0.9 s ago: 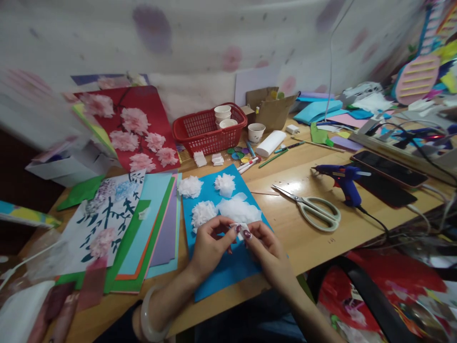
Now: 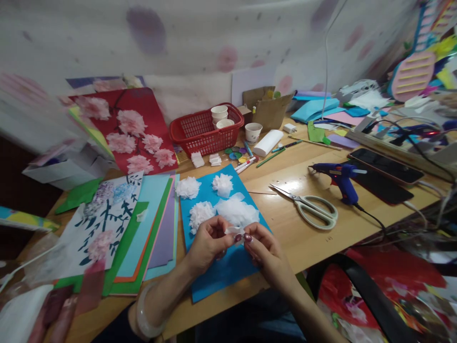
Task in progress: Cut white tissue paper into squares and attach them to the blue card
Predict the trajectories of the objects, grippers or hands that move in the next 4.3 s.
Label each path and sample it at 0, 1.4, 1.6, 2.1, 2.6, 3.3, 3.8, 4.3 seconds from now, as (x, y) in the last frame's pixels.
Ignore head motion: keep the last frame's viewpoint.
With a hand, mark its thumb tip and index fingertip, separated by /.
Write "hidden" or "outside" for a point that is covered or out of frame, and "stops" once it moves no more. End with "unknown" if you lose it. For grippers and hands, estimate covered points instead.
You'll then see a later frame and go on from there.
left hand: (241, 234)/(224, 236) (242, 236)/(230, 227) (232, 220)/(232, 229) (240, 233)/(226, 238) (239, 230)/(227, 218) (242, 235)/(223, 218) (236, 229)/(221, 211) (223, 221)/(213, 207)
right hand: (248, 231)/(246, 240) (242, 236)/(241, 245) (246, 232)/(246, 240) (246, 230)/(247, 239) (249, 227)/(250, 237) (243, 236)/(245, 247) (248, 234)/(248, 243) (254, 236)/(255, 242)

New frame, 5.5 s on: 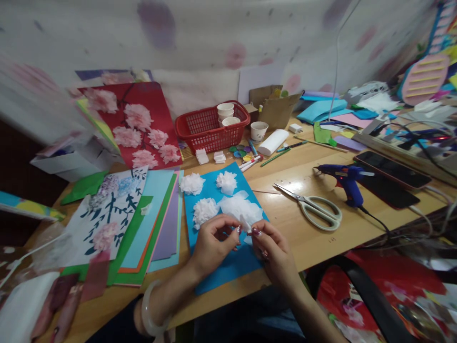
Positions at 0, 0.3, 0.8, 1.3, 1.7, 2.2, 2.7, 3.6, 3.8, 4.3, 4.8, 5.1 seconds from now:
left hand: (242, 231)/(243, 231) (240, 229)/(237, 229) (231, 225)/(230, 227) (238, 223)/(232, 209) (246, 229)/(241, 215) (237, 216)/(233, 221) (234, 216)/(237, 211) (240, 227)/(238, 229) (245, 230)/(246, 229) (241, 228)/(243, 233) (241, 231)/(244, 234) (240, 232)/(243, 234)
right hand: (253, 228)/(252, 237) (256, 228)/(254, 235) (261, 227)/(262, 232) (264, 225)/(264, 230) (255, 229)/(255, 236) (257, 228)/(259, 234) (260, 225)/(260, 232) (256, 225)/(254, 232) (254, 227)/(250, 235) (250, 230)/(247, 237) (248, 231)/(250, 240) (248, 230)/(246, 240)

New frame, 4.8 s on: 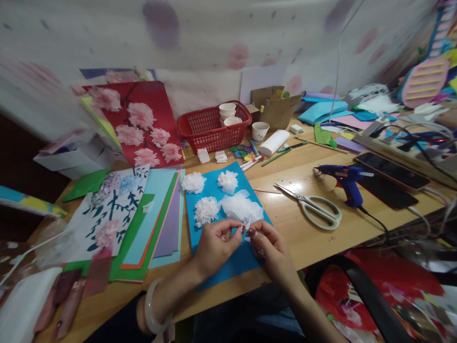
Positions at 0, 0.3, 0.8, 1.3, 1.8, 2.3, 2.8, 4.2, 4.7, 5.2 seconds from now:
small stack of white tissue squares: (246, 230) (247, 231) (244, 227) (246, 226) (245, 231) (244, 229) (243, 225) (235, 259) (251, 258) (268, 257)
left hand: (242, 229)/(245, 232) (241, 230)/(244, 232) (237, 222)/(233, 224) (242, 221)/(236, 231) (242, 226)/(236, 235) (241, 223)/(236, 232) (240, 219)/(228, 233) (220, 226)/(243, 238) (288, 302)/(299, 289) (306, 315)/(295, 301)
right hand: (249, 229)/(251, 238) (249, 228)/(247, 238) (250, 228)/(249, 238) (254, 227)/(251, 237) (248, 226)/(250, 245) (245, 230)/(246, 247) (249, 227)/(247, 243) (233, 265)/(226, 247) (341, 287)/(317, 275) unknown

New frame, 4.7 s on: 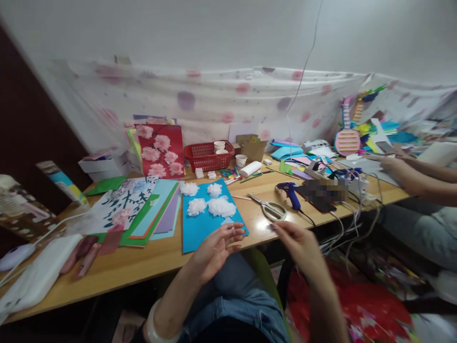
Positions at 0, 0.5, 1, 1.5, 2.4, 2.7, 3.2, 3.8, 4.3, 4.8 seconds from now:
small stack of white tissue squares: (221, 222) (230, 220) (240, 219) (231, 213) (218, 222) (221, 224) (220, 222) (221, 224) (220, 220) (221, 219)
left hand: (233, 227)/(241, 226) (242, 237)/(241, 237) (240, 231)/(238, 220) (229, 213)/(233, 210) (222, 220)/(218, 222) (220, 228)/(216, 229) (218, 226)/(215, 227) (215, 223)/(218, 226) (213, 220)/(216, 221) (201, 212)/(202, 217)

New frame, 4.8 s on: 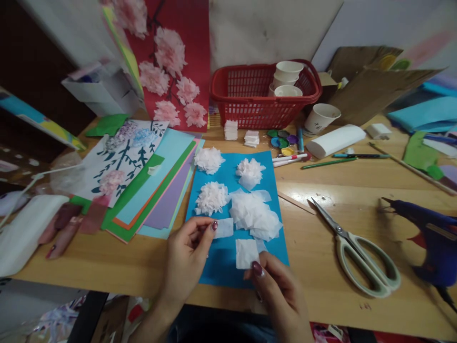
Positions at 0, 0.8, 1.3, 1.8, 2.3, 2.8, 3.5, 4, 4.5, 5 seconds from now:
small stack of white tissue squares: (247, 253) (250, 255) (244, 256) (240, 257) (245, 253) (247, 259) (246, 261) (245, 262) (237, 255) (251, 265)
thin white tissue square: hidden hidden hidden (226, 236) (216, 228) (228, 237) (228, 237) (228, 237) hidden hidden
left hand: (213, 224)/(214, 226) (240, 259)/(256, 253) (239, 261)/(251, 254) (219, 232)/(220, 237) (206, 224)/(207, 221) (236, 265)/(255, 255) (237, 265)/(255, 258) (236, 261)/(252, 259) (220, 235)/(223, 244) (209, 221)/(212, 218)
right hand: (255, 263)/(247, 288) (252, 268)/(237, 264) (250, 268)/(234, 265) (250, 269)/(234, 275) (254, 265)/(239, 276) (248, 271)/(231, 266) (250, 274)/(233, 268) (249, 271)/(240, 300) (247, 270)/(230, 283) (262, 254)/(246, 270)

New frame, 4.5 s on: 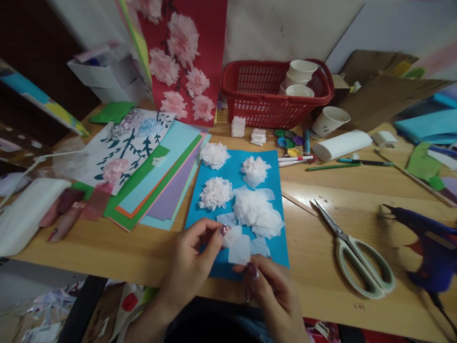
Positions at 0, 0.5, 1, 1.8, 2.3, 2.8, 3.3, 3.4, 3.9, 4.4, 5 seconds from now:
small stack of white tissue squares: (240, 250) (254, 260) (272, 272) (257, 257) (232, 251) (243, 270) (244, 273) (247, 274) (247, 273) (248, 270) (244, 272)
left hand: (224, 229)/(227, 238) (213, 215)/(216, 212) (279, 291)/(278, 270) (240, 264)/(220, 269) (245, 272)/(223, 244) (262, 323)/(242, 253) (256, 303)/(246, 254) (246, 276)/(246, 264) (238, 272)/(249, 279) (231, 262)/(239, 266) (230, 253)/(230, 256)
right hand: (250, 265)/(232, 276) (265, 250)/(248, 265) (334, 246)/(295, 224) (258, 252)/(254, 254) (254, 265)/(249, 275) (242, 280)/(246, 311) (244, 278)/(243, 308) (249, 276)/(244, 305) (251, 273)/(245, 302) (260, 275)/(251, 301) (263, 274)/(253, 300)

